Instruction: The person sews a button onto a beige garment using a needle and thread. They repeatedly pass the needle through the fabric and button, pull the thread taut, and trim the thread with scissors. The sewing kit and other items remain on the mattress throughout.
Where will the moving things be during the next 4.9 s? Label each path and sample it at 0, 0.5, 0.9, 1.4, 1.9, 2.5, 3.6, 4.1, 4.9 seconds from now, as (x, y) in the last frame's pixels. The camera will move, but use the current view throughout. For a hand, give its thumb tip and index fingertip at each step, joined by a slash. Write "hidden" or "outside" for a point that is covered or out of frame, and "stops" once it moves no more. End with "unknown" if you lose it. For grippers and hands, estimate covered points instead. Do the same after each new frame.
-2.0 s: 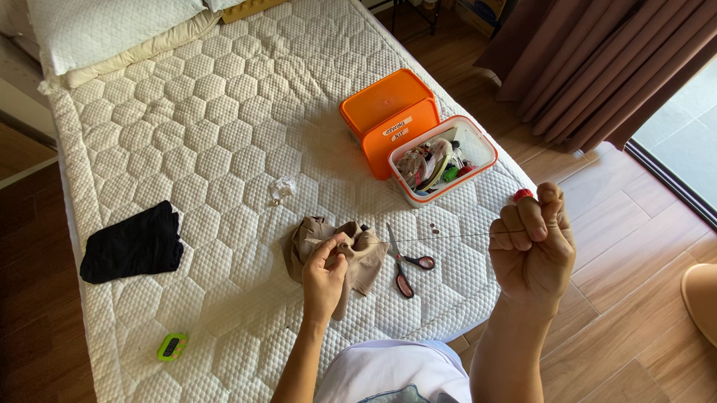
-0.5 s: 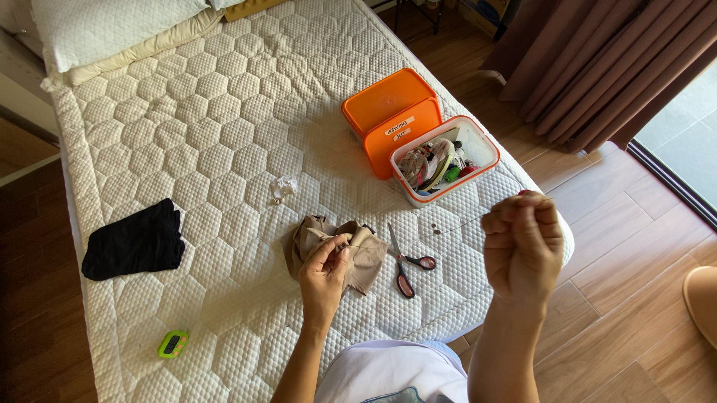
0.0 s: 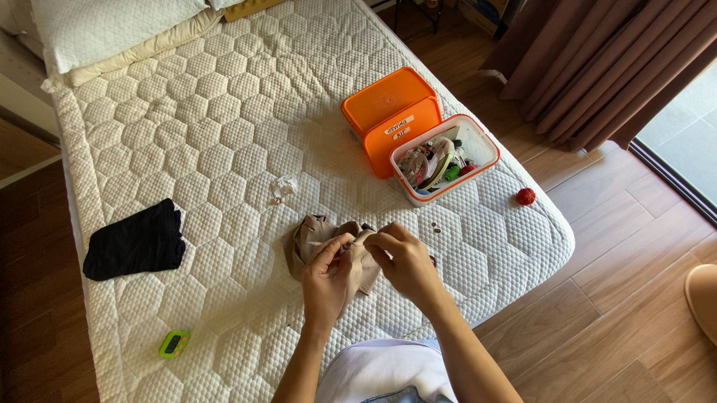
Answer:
sewing needle with thread: (361, 244) (359, 245) (359, 244) (358, 241) hidden hidden hidden hidden (390, 285)
small round button: (346, 245) (349, 246) (351, 246) (352, 246) (353, 242) (363, 247) (366, 246) (372, 240) (353, 225)
left hand: (349, 250)/(349, 235) (354, 252)/(350, 236) (356, 253)/(353, 235) (357, 253)/(354, 236) (355, 253)/(350, 233) (365, 259)/(358, 237) (369, 254)/(361, 230) (377, 251)/(367, 226) (354, 237)/(343, 214)
right hand: (369, 247)/(367, 240) (366, 253)/(363, 246) (365, 257)/(363, 248) (360, 249)/(359, 240) (365, 294)/(358, 292) (364, 255)/(350, 243) (366, 259)/(362, 243) (371, 256)/(369, 237) (391, 303)/(391, 301)

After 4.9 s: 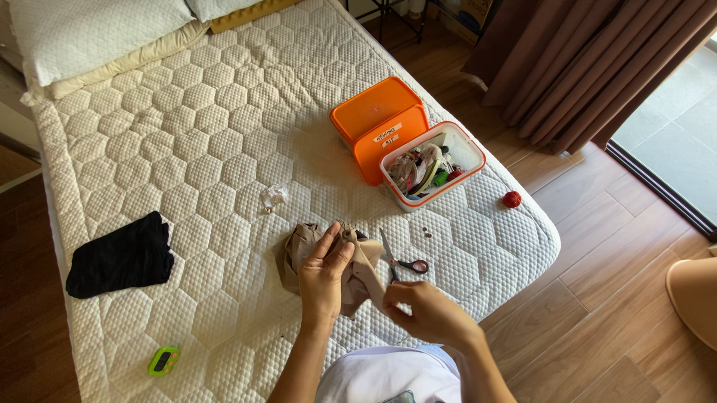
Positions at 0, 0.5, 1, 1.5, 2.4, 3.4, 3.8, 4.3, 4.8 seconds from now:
beige garment: (338, 264) (336, 261) (337, 264) (341, 264) (341, 274) (381, 245) (385, 243) (390, 236) (388, 234)
sewing needle with thread: (387, 293) (401, 280) (432, 243) (487, 251) (537, 196) (445, 179) (424, 198) stops
small round button: (348, 235) (353, 235) (350, 235) (346, 236) hidden hidden hidden (412, 206) (409, 207)
left hand: (350, 247)/(338, 225) (358, 247)/(345, 226) (355, 246)/(344, 227) (342, 245)/(338, 228) (347, 225)/(337, 225) (410, 213)/(406, 214) (411, 213)/(405, 216) stops
right hand: (388, 311)/(388, 310) (412, 302)/(416, 300) (450, 252)/(442, 253) (501, 256)/(491, 256) (543, 201)/(539, 198) (452, 180)/(451, 177) (433, 198)/(431, 195) stops

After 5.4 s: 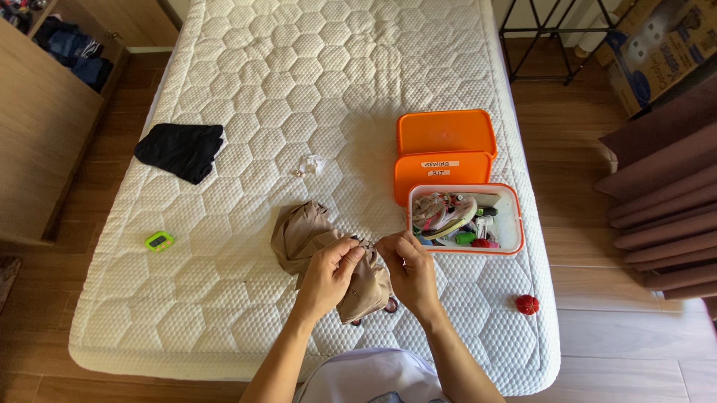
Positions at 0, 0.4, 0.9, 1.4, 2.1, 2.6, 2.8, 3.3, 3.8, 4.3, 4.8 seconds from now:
beige garment: (327, 255) (321, 264) (313, 268) (318, 268) (320, 268) (322, 267) (321, 270) (321, 269) (319, 272) stops
sewing needle with thread: (373, 245) (346, 243) (332, 249) (338, 248) (343, 250) (343, 251) (343, 252) (344, 254) (343, 255) (331, 253) (329, 250)
small round button: (363, 244) (340, 244) (323, 251) (329, 249) (335, 248) (335, 248) (336, 249) (337, 250) (332, 252) stops
left hand: (362, 249)/(365, 250) (337, 250)/(339, 240) (318, 256)/(323, 249) (325, 256)/(330, 248) (330, 256)/(334, 242) (332, 258)/(336, 251) (331, 258)/(337, 249) (335, 259)/(338, 252) (328, 260)/(333, 254) stops
right hand: (382, 249)/(382, 247) (354, 247)/(354, 246) (339, 253)/(338, 249) (347, 252)/(346, 246) (354, 255)/(350, 249) (354, 257)/(351, 249) (354, 257)/(351, 249) (354, 257)/(352, 251) (352, 259)/(354, 255) (348, 258)/(350, 255) (345, 257)/(347, 253)

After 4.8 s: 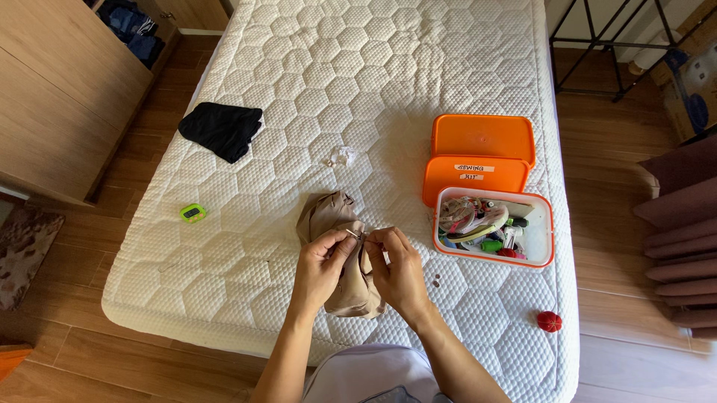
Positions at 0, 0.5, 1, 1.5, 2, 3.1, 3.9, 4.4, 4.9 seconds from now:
beige garment: (341, 255) (342, 254) (343, 253) (344, 256) (342, 256) (344, 257) (317, 245) (309, 243) (304, 241)
sewing needle with thread: (355, 234) (363, 238) hidden hidden hidden (469, 203) (469, 255) (340, 232) (334, 231)
left hand: (353, 242)/(359, 236) (356, 244)/(360, 236) (362, 247)/(365, 240) (363, 245)/(365, 233) (363, 244)/(364, 237) (340, 233)/(345, 228) (311, 216)/(318, 212) (315, 218)/(325, 216) (315, 222)/(327, 220)
right hand: (370, 243)/(372, 240) (372, 243)/(375, 239) (368, 247)/(369, 236) (368, 241)/(369, 235) (368, 232)/(372, 232) (469, 206)/(462, 207) (472, 251)/(469, 253) (343, 240)/(348, 233) (337, 239)/(340, 234)

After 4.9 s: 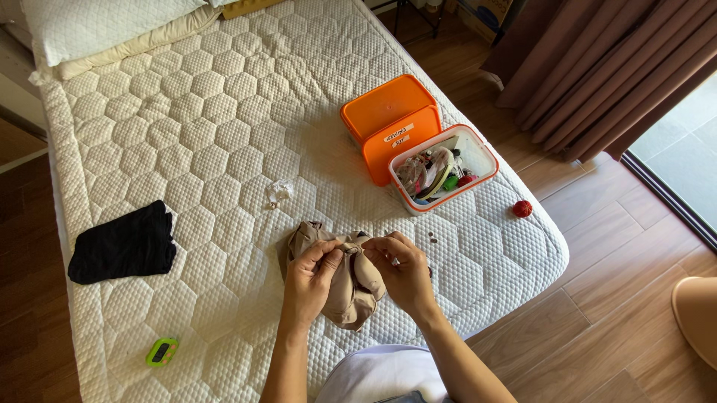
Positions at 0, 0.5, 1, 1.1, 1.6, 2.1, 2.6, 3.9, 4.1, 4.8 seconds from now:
sewing needle with thread: (360, 247) (361, 252) (357, 248) (363, 249) (386, 237) (459, 207) (506, 199) hidden hidden hidden
left hand: (340, 251)/(346, 243) (344, 252)/(349, 245) (349, 251)/(351, 242) (354, 253)/(357, 245) (358, 254)/(361, 245) (354, 244)/(353, 235) (353, 245)/(351, 236) (358, 249)/(362, 247) (353, 248)/(357, 247) (350, 246)/(353, 245)
right hand: (368, 252)/(367, 245) (369, 257)/(368, 251) (366, 259)/(361, 246) (366, 259)/(361, 240) (405, 237)/(396, 234) (465, 213)/(459, 212) (511, 204)/(506, 201) (453, 152)/(432, 153) (410, 212)/(412, 207) (398, 305)/(409, 277)

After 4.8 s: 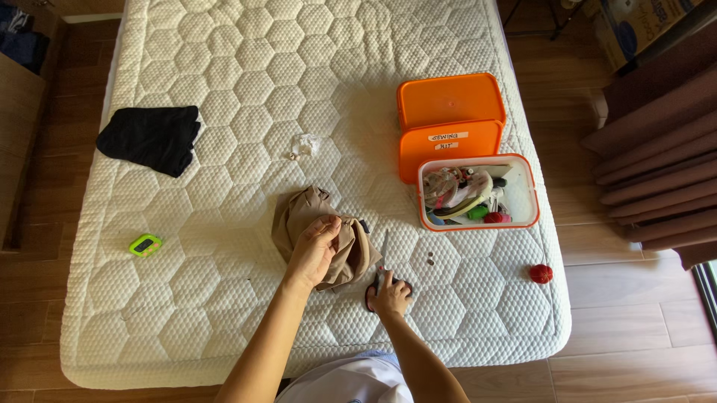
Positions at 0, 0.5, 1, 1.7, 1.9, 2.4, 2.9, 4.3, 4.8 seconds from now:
beige garment: (325, 242) (322, 237) (319, 242) (323, 245) (323, 246) (323, 248) (321, 242) (317, 256) (318, 250)
red and black scissors: (382, 275) (379, 272) (384, 285) (348, 293) (348, 289) (341, 272) (341, 260) (371, 277) (371, 277)
left hand: (335, 221)/(338, 221) (323, 214)/(325, 212) (316, 214)/(318, 209) (315, 207)/(315, 202) (315, 207)/(315, 202) (322, 211)/(322, 205) (328, 212)/(331, 207) (323, 222)/(330, 221) (338, 219)/(342, 219)
right hand: (368, 288)/(392, 268) (372, 284)/(388, 276) (374, 285)/(390, 281) (383, 309)/(351, 296) (381, 306)/(350, 292) (372, 288)/(339, 278) (371, 281)/(343, 258) (330, 222)/(327, 212) (353, 218)/(351, 219)

